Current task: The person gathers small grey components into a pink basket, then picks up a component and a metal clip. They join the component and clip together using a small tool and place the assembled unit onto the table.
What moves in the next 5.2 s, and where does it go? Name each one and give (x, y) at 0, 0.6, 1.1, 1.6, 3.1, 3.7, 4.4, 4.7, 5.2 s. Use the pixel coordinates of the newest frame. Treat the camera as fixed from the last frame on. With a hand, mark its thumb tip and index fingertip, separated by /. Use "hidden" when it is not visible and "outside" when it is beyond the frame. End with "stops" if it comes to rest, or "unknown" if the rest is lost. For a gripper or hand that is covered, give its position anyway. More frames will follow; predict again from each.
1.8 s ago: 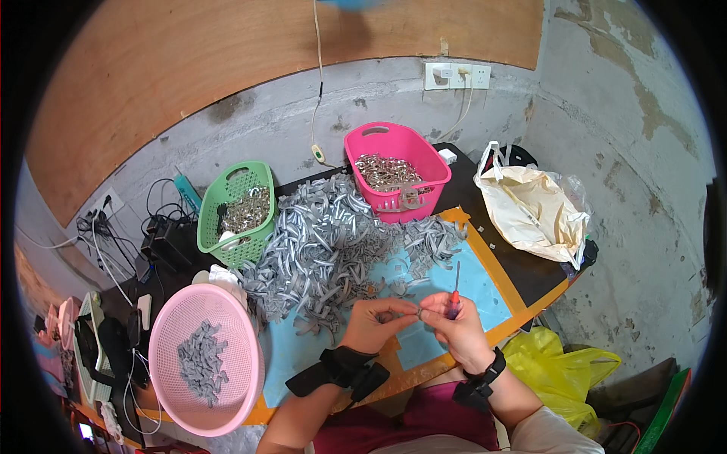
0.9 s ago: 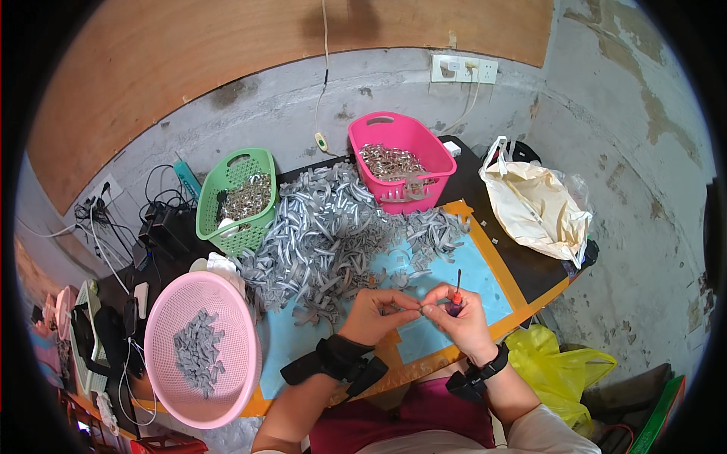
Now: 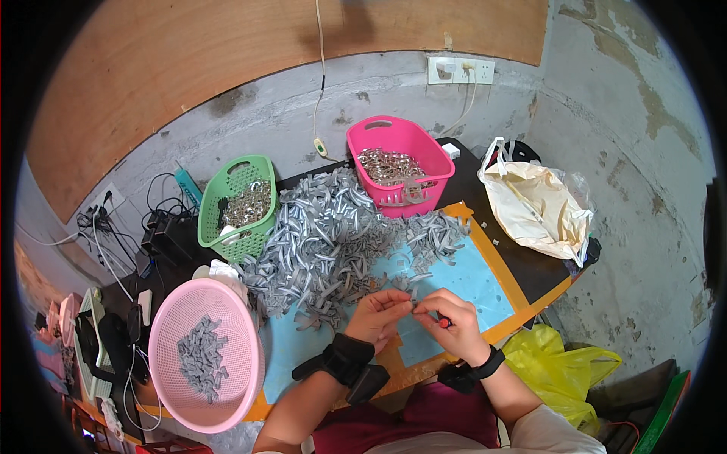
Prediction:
red-handled screwdriver: (442, 321) (450, 305) (454, 292) (427, 307) (446, 304) (435, 305) (440, 304) stops
small grey strap component: (413, 305) (418, 305) (420, 305) (402, 290) (420, 305) (421, 312) stops
left hand: (404, 304)/(406, 297) (409, 308)/(411, 302) (411, 308)/(413, 301) (396, 294)/(397, 290) (410, 311)/(410, 308) (419, 318)/(418, 304) (415, 317)/(417, 301) (416, 315)/(419, 300) (418, 320)/(418, 306)
right hand: (421, 317)/(421, 308) (424, 312)/(427, 313) (427, 304)/(431, 294) (428, 316)/(421, 295) (428, 309)/(434, 286) (428, 311)/(432, 284) (426, 310)/(432, 310) stops

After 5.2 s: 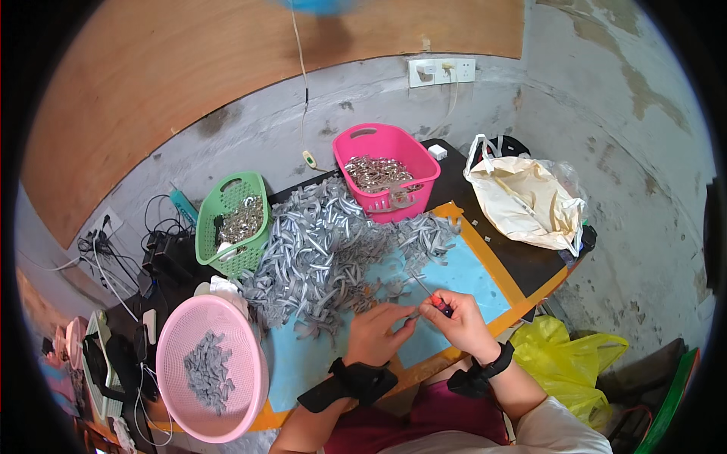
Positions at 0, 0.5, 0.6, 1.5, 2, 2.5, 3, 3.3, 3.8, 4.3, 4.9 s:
red-handled screwdriver: (436, 301) (437, 294) (437, 291) (396, 310) (399, 315) (429, 296) (427, 296) (426, 296) (430, 297) (433, 295) (437, 292)
small grey strap component: hidden hidden hidden hidden hidden (390, 303) (394, 299) (397, 294) (400, 296) (406, 297) (406, 300)
small metal clip: hidden hidden hidden (354, 274) (358, 284) (375, 291) (385, 293) (388, 288) (395, 291) (401, 296) (402, 299)
left hand: (413, 322)/(411, 308) (351, 280)/(359, 277) (346, 278)/(354, 275) (344, 275)/(353, 270) (347, 279)/(351, 277) (365, 287)/(369, 287) (381, 294)/(379, 292) (382, 293)/(384, 283) (388, 297)/(389, 289) (395, 303)/(394, 297) (397, 307)/(395, 299)
right hand: (421, 308)/(427, 314) (432, 300)/(438, 300) (430, 298)/(438, 295) (398, 319)/(399, 312) (400, 323)/(400, 313) (408, 311)/(399, 304) (408, 303)/(402, 302) (409, 304)/(405, 302) (412, 302)/(410, 309) (415, 301)/(416, 308) (416, 301)/(420, 307)

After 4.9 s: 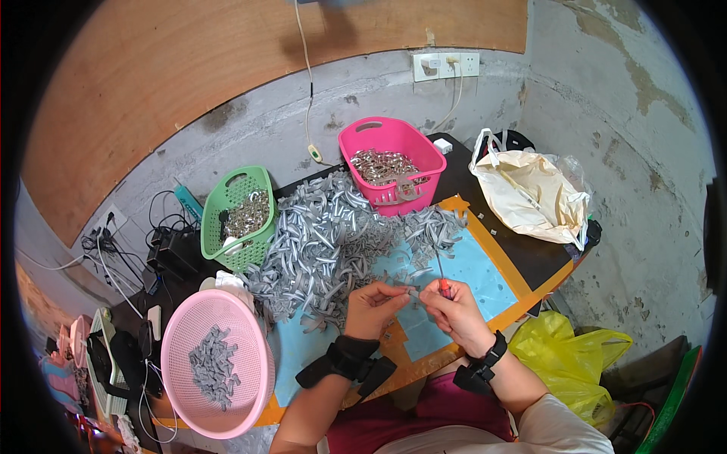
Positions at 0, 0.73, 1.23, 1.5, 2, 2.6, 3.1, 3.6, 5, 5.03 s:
red-handled screwdriver: (444, 285) (441, 288) (440, 289) (440, 289) (440, 289) (442, 289) (436, 298) (448, 293) (450, 283) (451, 283)
right hand: (423, 294)/(428, 300) (421, 295)/(424, 302) (421, 295)/(421, 302) (420, 294)/(422, 301) (420, 293)/(423, 302) (419, 297)/(421, 302) (414, 302)/(415, 290) (419, 299)/(417, 294) (428, 299)/(431, 301) (428, 299)/(430, 301)

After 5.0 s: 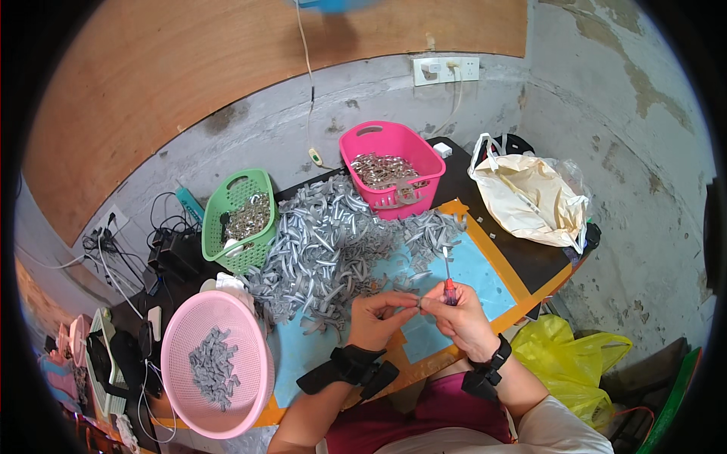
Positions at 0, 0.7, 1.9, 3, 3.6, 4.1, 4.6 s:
red-handled screwdriver: (449, 286) (449, 289) (442, 323) (451, 297) (453, 289) (438, 291) (428, 310)
small grey strap component: (419, 303) (420, 302) (412, 302) (417, 302) (417, 300) (411, 295) (397, 289)
left hand: (410, 312)/(411, 303) (411, 311)/(412, 304) (401, 302)/(404, 293) (410, 305)/(411, 297) (413, 310)/(413, 298) (404, 299)/(403, 292) (392, 293)/(392, 289)
right hand: (425, 302)/(428, 304) (423, 301)/(421, 297) (420, 312)/(416, 306) (422, 303)/(425, 306) (422, 300)/(433, 296) (431, 292)/(429, 284) (427, 314)/(422, 304)

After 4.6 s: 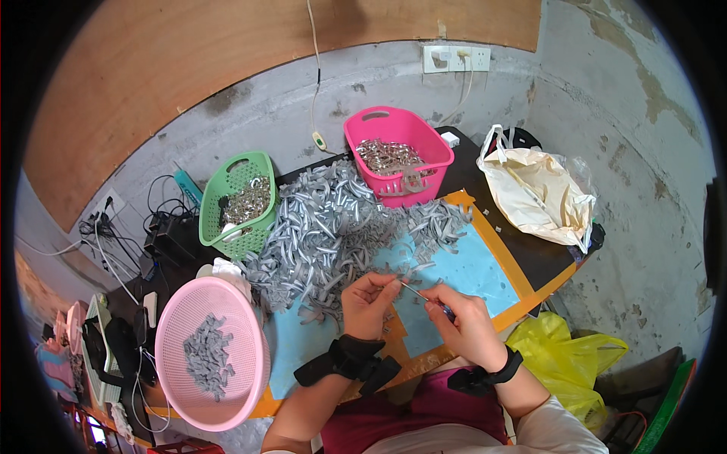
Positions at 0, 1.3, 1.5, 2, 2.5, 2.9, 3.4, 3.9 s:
red-handled screwdriver: (433, 303) (425, 298) (438, 291) (454, 292) (451, 292) (454, 286) (450, 291) (450, 292)
small grey strap component: (401, 280) (391, 273) (402, 278) (421, 295) stops
left hand: (395, 284)/(395, 280) (378, 272)/(380, 270) (391, 279)/(391, 274) (415, 300)/(414, 295) (420, 309)/(423, 291) stops
right hand: (432, 307)/(427, 297) (425, 307)/(426, 299) (432, 295)/(434, 292) (426, 304)/(428, 293) (429, 301)/(427, 281) (430, 297)/(426, 286) (427, 301)/(435, 302) (428, 301)/(436, 306)

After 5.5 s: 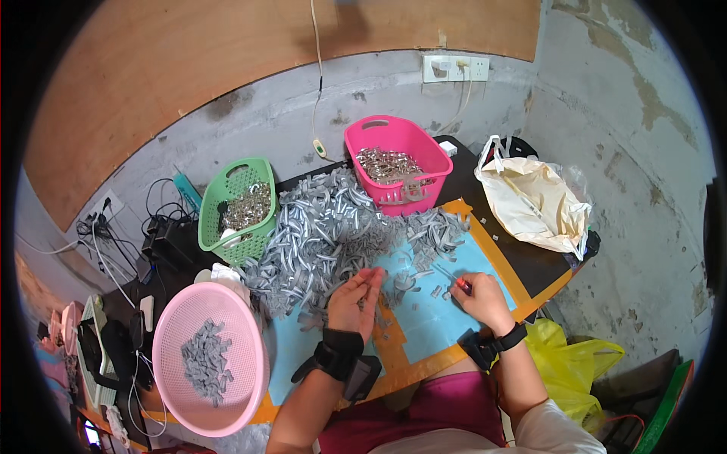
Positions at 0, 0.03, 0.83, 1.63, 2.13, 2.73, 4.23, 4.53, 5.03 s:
red-handled screwdriver: (460, 283) (460, 282) (417, 285) (429, 282) (439, 291) (435, 292) (441, 292) stops
small grey strap component: hidden hidden hidden (405, 287) (414, 297) (408, 296) (417, 300) stops
left hand: (363, 285)/(367, 273) (364, 285)/(369, 273) (366, 279)/(371, 268) (378, 286)/(381, 266) (387, 283)/(396, 277) (394, 288)/(402, 286) (412, 305)/(411, 298) (414, 305)/(416, 296) (416, 306)/(419, 294)
right hand: (455, 288)/(462, 288) (455, 289)/(462, 288) (419, 292)/(417, 284) (411, 289)/(408, 286) (419, 297)/(421, 298) (417, 298)/(416, 299) (423, 300)/(427, 299) stops

